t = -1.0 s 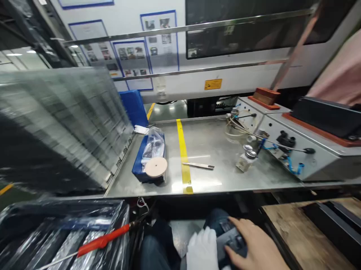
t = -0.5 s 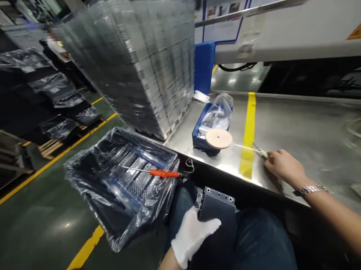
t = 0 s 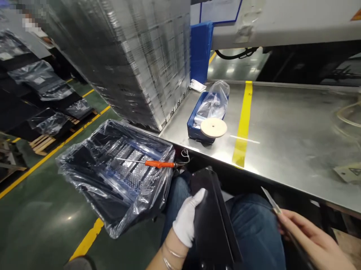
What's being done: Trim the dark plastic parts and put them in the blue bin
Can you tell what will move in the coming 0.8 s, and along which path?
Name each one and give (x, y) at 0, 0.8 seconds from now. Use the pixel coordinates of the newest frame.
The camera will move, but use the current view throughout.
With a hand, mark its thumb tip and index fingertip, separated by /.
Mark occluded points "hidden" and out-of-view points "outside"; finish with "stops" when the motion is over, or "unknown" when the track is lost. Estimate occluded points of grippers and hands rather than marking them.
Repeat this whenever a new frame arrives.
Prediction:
dark plastic housing part: (213, 221) (196, 217)
slim metal trimming knife: (259, 158) (267, 225)
left hand: (205, 190)/(215, 196) (184, 192)/(195, 194)

